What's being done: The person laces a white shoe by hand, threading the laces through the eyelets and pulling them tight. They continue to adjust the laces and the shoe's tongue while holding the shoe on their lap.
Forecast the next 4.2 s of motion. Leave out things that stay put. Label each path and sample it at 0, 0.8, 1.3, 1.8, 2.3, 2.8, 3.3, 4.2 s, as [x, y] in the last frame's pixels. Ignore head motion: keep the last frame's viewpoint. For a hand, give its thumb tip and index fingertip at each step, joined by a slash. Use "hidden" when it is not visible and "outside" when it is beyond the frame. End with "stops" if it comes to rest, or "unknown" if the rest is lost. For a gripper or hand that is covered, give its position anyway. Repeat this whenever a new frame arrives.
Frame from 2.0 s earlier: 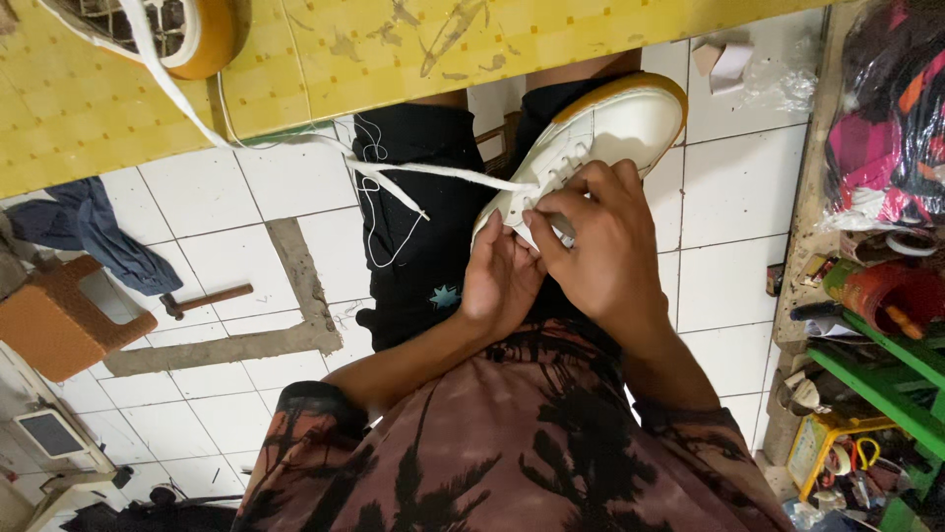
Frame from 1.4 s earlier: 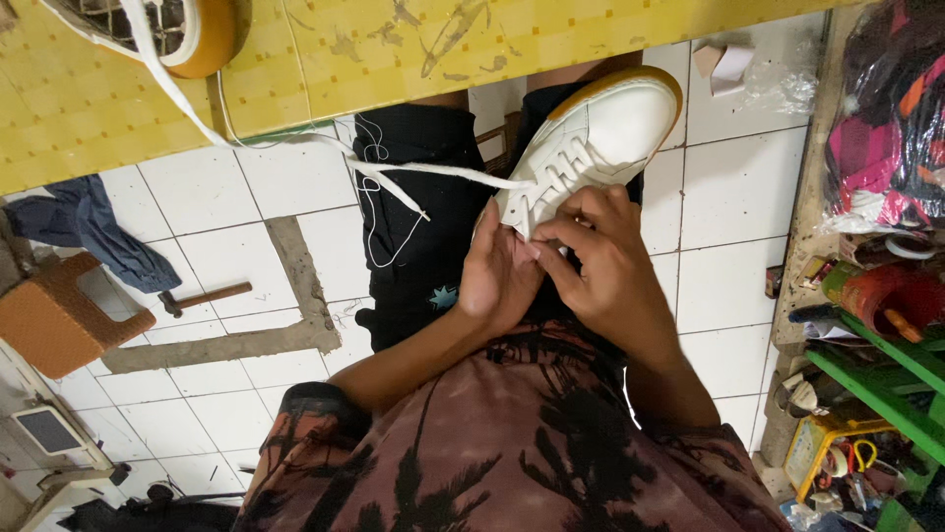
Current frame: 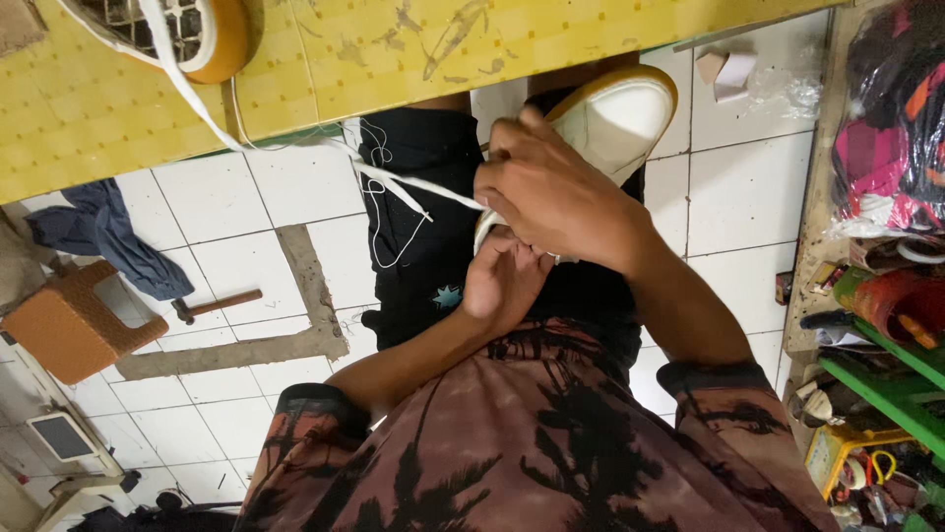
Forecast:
white sneaker with gum sole: [594, 145] [578, 164] stops
white shoelace: [461, 198] [571, 255] [612, 247] [599, 255] [580, 250] stops
left hand: [516, 240]/[523, 240] [532, 249]/[540, 211] [539, 235]/[538, 215] [551, 217]/[556, 199] [560, 216]/[561, 219] [573, 233]/[569, 208] [574, 231]/[568, 196] [576, 226]/[568, 189]
right hand: [484, 202]/[500, 208] [607, 362]/[583, 347] [714, 368]/[694, 374] [678, 388]/[660, 389] [600, 335]/[604, 332] [605, 328]/[616, 336] [625, 349]/[627, 355] [658, 326]/[652, 333]

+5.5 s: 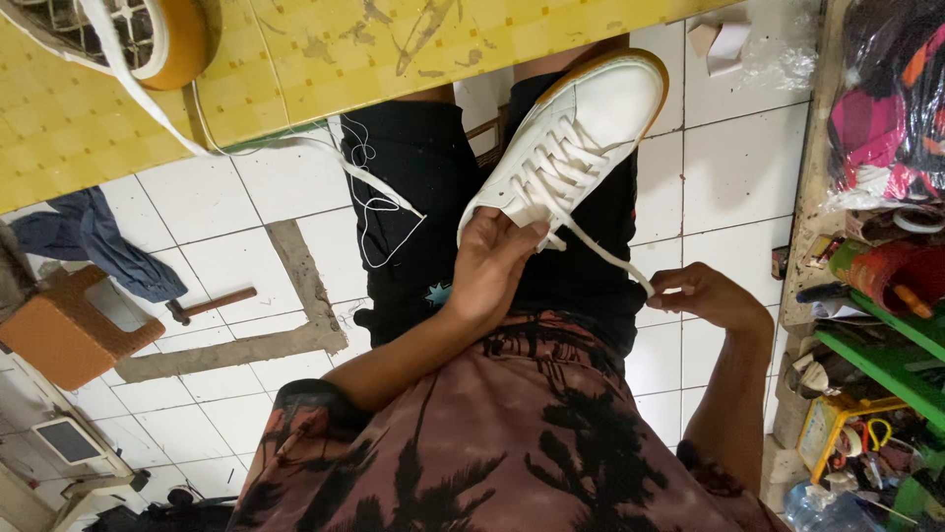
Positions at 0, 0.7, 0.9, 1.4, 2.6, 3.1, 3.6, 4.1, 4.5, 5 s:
white sneaker with gum sole: [564, 151] [569, 150] [570, 152] [536, 194] [487, 185] [496, 169] [507, 155] [511, 153] [509, 154] [533, 146]
white shoelace: [570, 226] [571, 220] [571, 218] [531, 232] [486, 225] [496, 204] [507, 186] [512, 182] [514, 202] [591, 213]
left hand: [545, 226]/[537, 189] [535, 219]/[537, 192] [533, 197]/[543, 190] [496, 255]/[494, 259] [472, 236]/[484, 239] [470, 210]/[497, 200] [481, 208]/[505, 191] [475, 200]/[506, 178] [470, 202]/[496, 190] [493, 201]/[504, 189]
right hand: [651, 312]/[641, 308] [631, 293]/[627, 293] [628, 287]/[624, 286] [655, 198]/[649, 178] [523, 209]/[535, 187] [530, 204]/[535, 204] [526, 206]/[535, 209] [541, 200]/[547, 203] [543, 262]/[526, 250] [809, 342]/[793, 350]

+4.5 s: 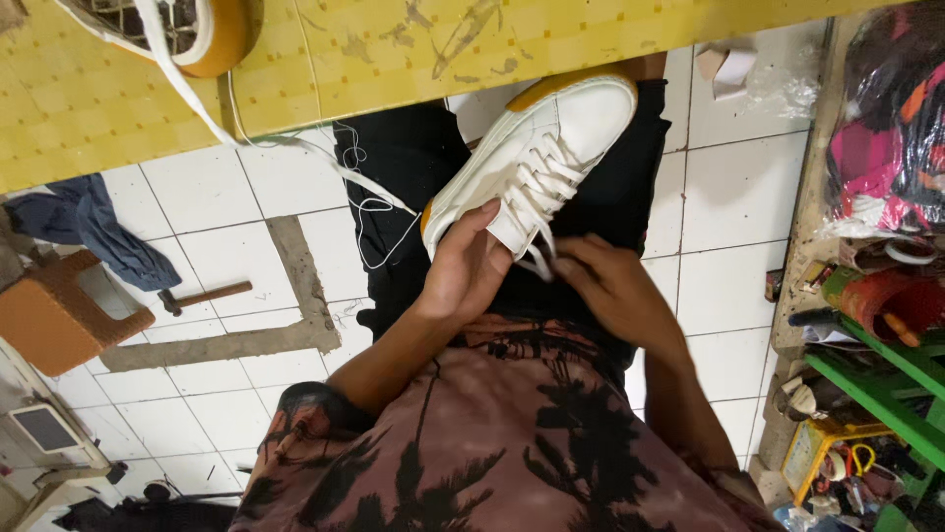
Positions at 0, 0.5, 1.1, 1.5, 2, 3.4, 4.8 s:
white sneaker with gum sole: [534, 160] [556, 153] [554, 148] [552, 140] [560, 139] [593, 141] [598, 149]
white shoelace: [537, 207] [608, 222] [571, 192] [576, 188] [587, 188] [575, 173] [576, 187]
left hand: [493, 205]/[519, 194] [513, 205]/[524, 194] [530, 226]/[530, 177] [530, 249]/[524, 182] [530, 232]/[532, 210] [566, 214]/[566, 212] [554, 247]/[549, 241]
right hand: [558, 268]/[541, 256] [813, 360]/[797, 367] [656, 225]/[632, 198] [658, 198]/[646, 203] [674, 194]/[676, 177] [580, 191]/[585, 192] [589, 210]/[587, 203]

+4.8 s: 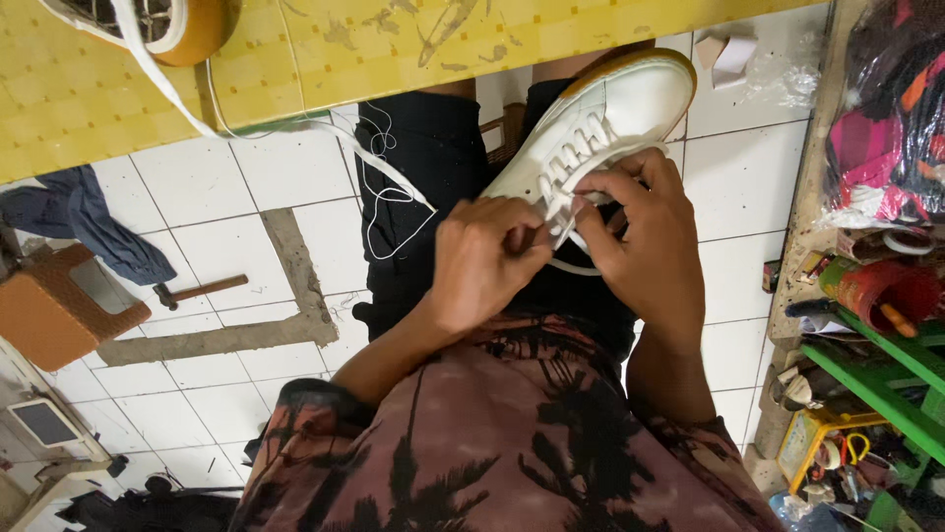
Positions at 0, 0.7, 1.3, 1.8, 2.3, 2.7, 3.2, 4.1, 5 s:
white shoelace: [567, 180] [564, 194] [579, 179] [584, 180] [588, 184] [595, 186] [593, 186] [617, 223] [578, 209]
left hand: [547, 242]/[542, 236] [533, 252]/[529, 255] [550, 211]/[563, 215] [557, 218]/[564, 221] [551, 220]/[567, 218] [565, 223]/[574, 228] [571, 222]/[577, 222] [508, 205]/[523, 170] [533, 182]/[563, 168]
right hand: [581, 203]/[580, 196] [552, 227]/[584, 189] [565, 237]/[609, 178] [562, 237]/[614, 178] [580, 232]/[621, 208] [588, 242]/[627, 195] [574, 245]/[620, 196] outside [603, 245]/[595, 242]

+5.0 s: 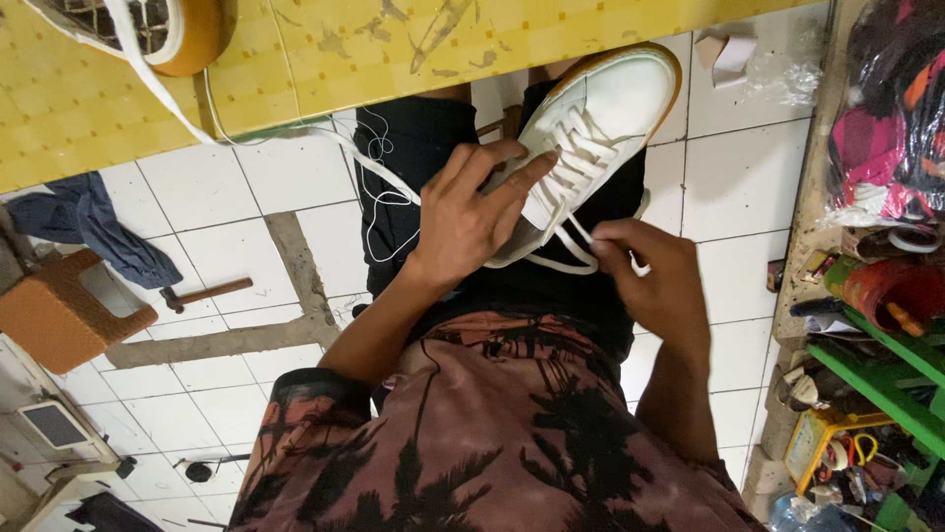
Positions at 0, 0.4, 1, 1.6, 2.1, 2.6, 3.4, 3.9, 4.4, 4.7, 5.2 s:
white sneaker with gum sole: [583, 148] [583, 148] [581, 146] [571, 146] [571, 145] [566, 144] [571, 143] [567, 146] [564, 150] [564, 138] [566, 134]
white shoelace: [567, 210] [567, 204] [555, 201] [557, 199] [556, 203] [555, 200] [559, 205] [589, 227] [595, 230] [530, 175] [529, 170]
left hand: [524, 184]/[553, 169] [535, 201]/[551, 200] [537, 229]/[522, 240] [543, 223]/[569, 233] [539, 223]/[552, 233] [545, 222]/[543, 223] [523, 220]/[545, 200] [484, 211]/[513, 179] [502, 246]/[517, 212] [500, 204]/[502, 179] [498, 197]/[508, 179]
right hand: [596, 245]/[587, 242] [564, 231]/[580, 217] [582, 219]/[574, 213] [588, 206]/[577, 235] [589, 205]/[578, 259] [569, 229]/[573, 224] [600, 251]/[592, 250] [874, 348]/[878, 351] [791, 293]/[803, 296] [525, 222]/[525, 225] [520, 199]/[530, 206]

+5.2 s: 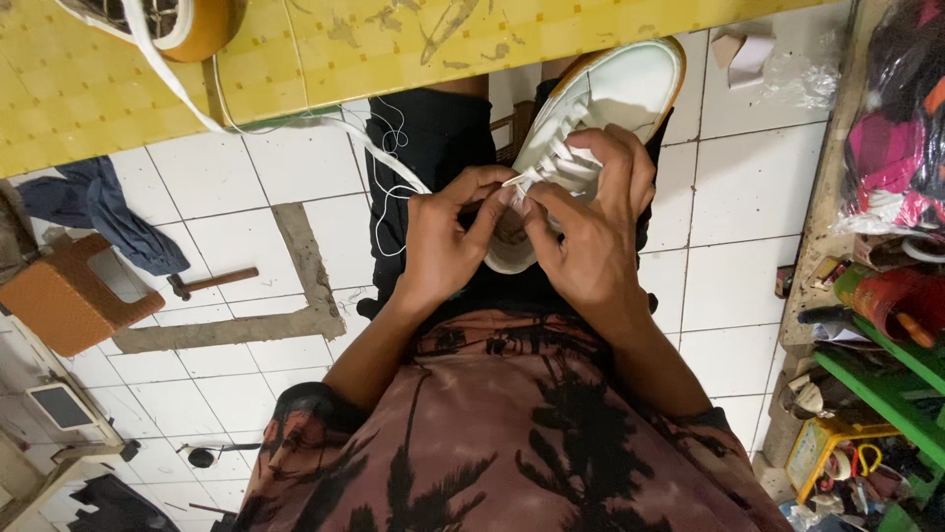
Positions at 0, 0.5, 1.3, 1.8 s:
white sneaker with gum sole: [580, 133] [567, 145] [566, 149] [570, 152]
white shoelace: [540, 168] [527, 191] [512, 182] [527, 180]
left hand: [508, 195]/[519, 177] [461, 167]/[472, 176] [351, 175]/[343, 162] [461, 190]/[453, 198]
right hand: [530, 198]/[540, 205] [526, 213]/[542, 218] [547, 221]/[569, 203] [566, 231]/[590, 163]

